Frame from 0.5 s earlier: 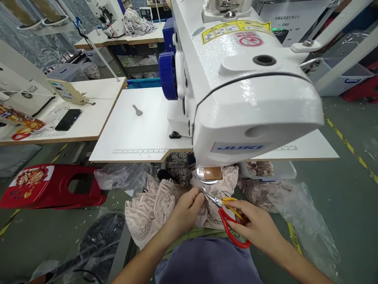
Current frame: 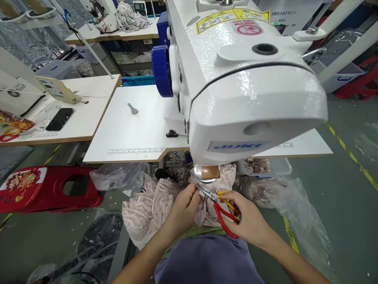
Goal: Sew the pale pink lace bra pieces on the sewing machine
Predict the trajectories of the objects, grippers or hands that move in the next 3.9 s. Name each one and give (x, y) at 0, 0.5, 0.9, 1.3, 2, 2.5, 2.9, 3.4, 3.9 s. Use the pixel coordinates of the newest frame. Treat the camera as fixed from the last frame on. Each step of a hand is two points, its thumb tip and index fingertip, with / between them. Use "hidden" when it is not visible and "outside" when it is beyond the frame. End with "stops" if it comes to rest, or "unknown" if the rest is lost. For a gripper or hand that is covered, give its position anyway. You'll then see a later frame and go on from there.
scissors with red and yellow handles: (219, 204) (231, 211) (217, 207) (224, 208) (270, 136) stops
pale pink lace bra: (207, 210) (209, 209) (204, 213) (202, 209) (200, 193) (234, 213) (235, 195) stops
left hand: (201, 189)/(200, 201) (200, 187)/(198, 199) (205, 189)/(203, 198) (197, 185)/(196, 194) (178, 184)/(183, 189) (219, 186)/(216, 206) (209, 178)/(209, 174) (203, 176)/(203, 171) (198, 178)/(198, 173)
right hand: (222, 214)/(218, 201) (230, 216)/(227, 207) (221, 217)/(217, 203) (227, 213)/(222, 205) (244, 166)/(237, 165) (230, 180)/(223, 182) (215, 153)/(213, 153) (209, 150)/(209, 153) (210, 149)/(206, 152)

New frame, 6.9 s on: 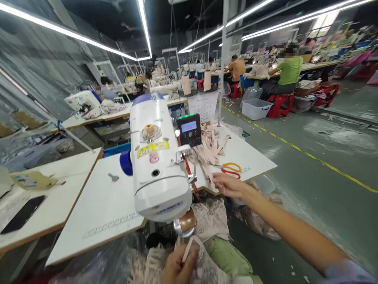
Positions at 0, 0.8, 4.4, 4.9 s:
pale pink lace bra: hidden (203, 268) (200, 228) (203, 247)
pale pink strap strip: hidden (208, 249) (211, 233) (212, 229)

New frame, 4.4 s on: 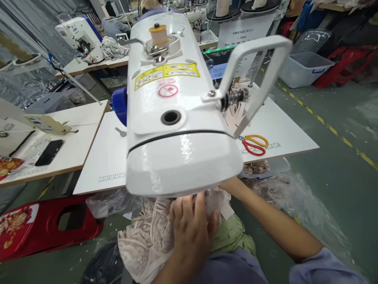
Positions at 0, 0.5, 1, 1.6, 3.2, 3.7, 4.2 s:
pale pink lace bra: (213, 202) (214, 220) (211, 211) (205, 209) (185, 229) (202, 232) (212, 236)
pale pink strap strip: (226, 209) (227, 205) (228, 201) hidden hidden hidden hidden
left hand: (208, 208)/(201, 190) (206, 206)/(205, 187) (194, 205)/(188, 188) (195, 196)/(188, 192) (77, 203)/(71, 206) (186, 214)/(188, 222) (205, 226)/(198, 242)

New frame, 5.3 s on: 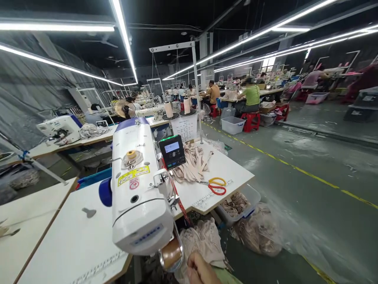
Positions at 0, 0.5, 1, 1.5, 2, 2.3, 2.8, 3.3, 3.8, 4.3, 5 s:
right hand: (185, 267)/(188, 270) outside (197, 268)/(195, 273) outside outside outside outside outside (195, 283)/(192, 277) outside outside

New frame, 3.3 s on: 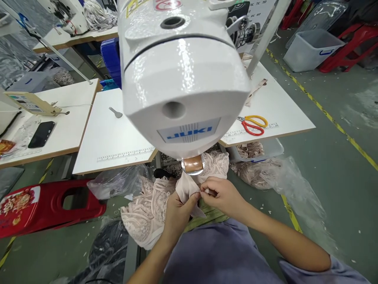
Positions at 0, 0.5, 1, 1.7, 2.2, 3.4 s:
pale pink lace bra: (188, 190) (189, 187) (196, 190) (194, 189) (186, 188) (183, 174)
left hand: (200, 192)/(199, 191) (201, 193)/(200, 194) (207, 196)/(203, 203) (211, 191)/(200, 197) (154, 214)/(166, 172) (190, 181)/(197, 164)
right hand: (202, 193)/(201, 197) (210, 189)/(208, 184) (210, 194)/(209, 192) (207, 194)/(208, 197) (203, 184)/(200, 183) (201, 160)/(197, 162)

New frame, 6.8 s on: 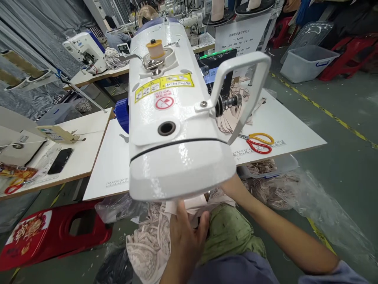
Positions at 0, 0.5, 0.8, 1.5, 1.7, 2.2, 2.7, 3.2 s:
scissors with red and yellow handles: (254, 141) (254, 141) (254, 141) (254, 141) (254, 141) (257, 141) (257, 194) (224, 232)
pale pink lace bra: (192, 205) (233, 233) (226, 253) (211, 226) (209, 229) (209, 224) (200, 230) (201, 234)
left hand: (202, 211)/(179, 191) (225, 258)/(219, 229) (219, 230)/(220, 235) (204, 217)/(209, 235) (205, 217)/(210, 235) (200, 213)/(197, 230) (198, 212)/(203, 218) (201, 213)/(204, 227)

